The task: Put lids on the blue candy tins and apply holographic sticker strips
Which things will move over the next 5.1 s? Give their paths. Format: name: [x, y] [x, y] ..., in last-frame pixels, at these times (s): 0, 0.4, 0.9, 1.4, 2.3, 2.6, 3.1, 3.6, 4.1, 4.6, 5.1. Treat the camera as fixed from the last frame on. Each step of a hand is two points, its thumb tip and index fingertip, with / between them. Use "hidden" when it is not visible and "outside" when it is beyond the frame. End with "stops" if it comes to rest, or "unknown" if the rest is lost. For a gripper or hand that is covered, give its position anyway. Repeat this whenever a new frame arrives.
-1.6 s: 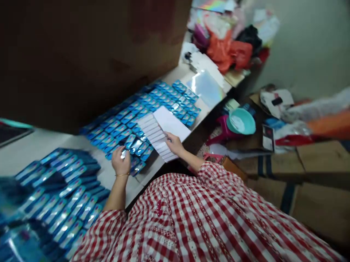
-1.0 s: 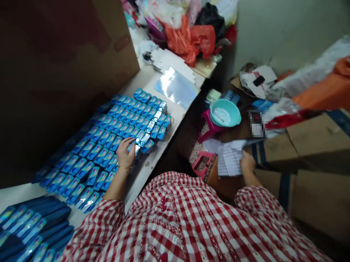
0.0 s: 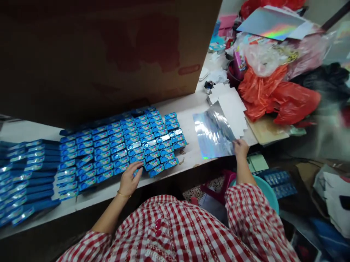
holographic sticker sheet: [215, 138] [216, 142] [163, 162] [140, 169] [124, 161] [123, 157] [119, 155] [113, 157] [107, 160] [108, 157] [108, 157]
holographic sticker strip: hidden hidden hidden hidden hidden hidden hidden hidden [56, 161] [52, 171] [65, 167]
left hand: [143, 169]/[145, 166] [164, 141]/[156, 125] [132, 160]/[135, 154] [102, 176]/[103, 171] [83, 160]/[84, 162] [84, 157]/[86, 157] [80, 157]/[82, 159] [76, 157]/[76, 159] [77, 158]/[78, 158] [43, 171]/[48, 167] [59, 165]/[59, 161]

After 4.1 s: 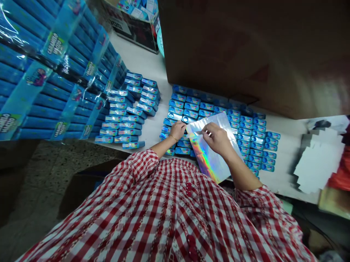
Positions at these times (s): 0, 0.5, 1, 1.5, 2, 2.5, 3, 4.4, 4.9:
holographic sticker strip: [199, 132] [170, 128] [168, 124] [169, 126] hidden hidden hidden hidden hidden
holographic sticker strip: hidden hidden hidden hidden hidden hidden [197, 135] [172, 116] [172, 118]
left hand: [187, 126]/[188, 127] [166, 124]/[164, 120] [163, 119]/[162, 114] [160, 116]/[160, 113] [190, 127]/[188, 125] [190, 124]/[188, 126] [188, 124]/[187, 125] [166, 113]/[169, 109] [168, 114]/[170, 115]
right hand: [201, 131]/[200, 133] [176, 126]/[176, 128] [172, 121]/[172, 124] [177, 129]/[174, 124] [195, 126]/[191, 121] [194, 127]/[191, 124] [199, 130]/[197, 132] [177, 115]/[178, 117] [179, 121]/[175, 116]

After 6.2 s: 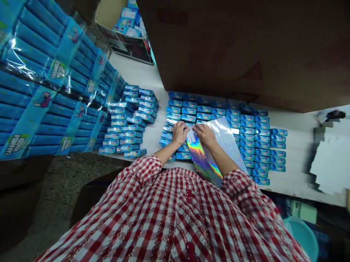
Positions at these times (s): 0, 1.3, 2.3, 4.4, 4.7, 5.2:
holographic sticker sheet: [216, 150] [215, 145] [214, 148] [215, 143] [215, 143] [215, 148]
left hand: [188, 128]/[187, 130] [164, 114]/[163, 110] [192, 127]/[191, 125] unknown
right hand: [195, 131]/[191, 127] [175, 114]/[175, 116] [207, 123]/[202, 119] [176, 108]/[176, 109] [176, 114]/[173, 109] [208, 122]/[203, 118]

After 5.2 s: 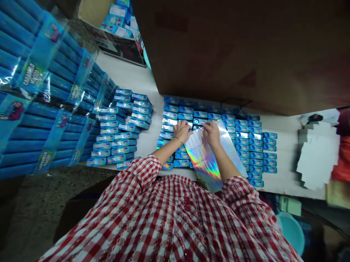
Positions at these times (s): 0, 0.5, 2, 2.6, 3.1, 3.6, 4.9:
holographic sticker sheet: [214, 154] [216, 154] [212, 156] [212, 153] [213, 153] [212, 152] [212, 147]
holographic sticker strip: hidden hidden hidden hidden [209, 136] [209, 134] [169, 108]
left hand: [193, 133]/[191, 130] [196, 133]/[194, 130] [200, 133]/[200, 134] [201, 130]/[201, 132] [198, 129]/[198, 131] [193, 125]/[195, 124] [161, 107]/[162, 104]
right hand: [205, 128]/[200, 124] [202, 133]/[199, 128] [204, 131]/[201, 130] [204, 132]/[199, 129] [212, 136]/[209, 136] [215, 130]/[214, 132] unknown

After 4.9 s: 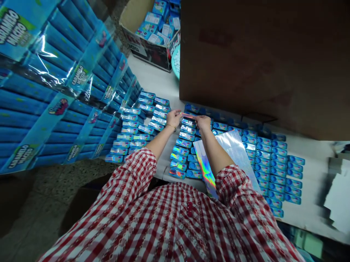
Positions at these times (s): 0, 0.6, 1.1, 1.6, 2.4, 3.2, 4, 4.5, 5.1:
row of blue candy tins: [185, 140] [185, 140] [185, 140] [185, 140] [185, 140] [185, 140] [185, 140] [184, 141] [169, 132]
holographic sticker strip: hidden hidden hidden hidden [231, 145] [190, 107] [189, 108] hidden hidden
left hand: [181, 114]/[182, 111] [182, 115]/[183, 112] [207, 130]/[205, 127] [215, 137]/[213, 137] [215, 135]/[214, 135] [183, 106]/[184, 101] [183, 107]/[188, 102] [193, 145]/[191, 132] [185, 168]/[185, 152]

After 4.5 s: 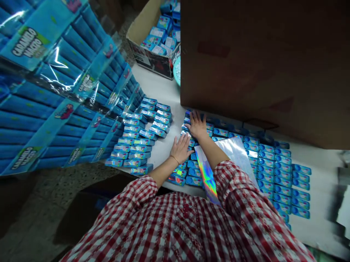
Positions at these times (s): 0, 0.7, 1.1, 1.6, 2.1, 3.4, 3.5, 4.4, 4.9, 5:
holographic sticker sheet: [227, 167] [227, 167] [224, 176] [225, 175] [241, 180] [244, 178] stops
row of blue candy tins: [184, 146] [169, 136] [166, 139] stops
holographic sticker strip: hidden hidden hidden hidden hidden [190, 178] [190, 175] [193, 172] stops
left hand: [193, 150]/[191, 137] [184, 174]/[185, 157] [165, 172]/[168, 159] [217, 147]/[216, 143] [235, 147]/[234, 148] [183, 175]/[180, 168] [184, 171]/[181, 166] [186, 172]/[186, 168] [191, 168]/[188, 169] [188, 166]/[186, 167]
right hand: [187, 122]/[190, 112] [185, 145]/[187, 132] [226, 156]/[225, 147] [229, 142]/[226, 138] [245, 152]/[238, 149] [198, 180]/[197, 180] [199, 177]/[197, 177] [201, 181]/[196, 170] stops

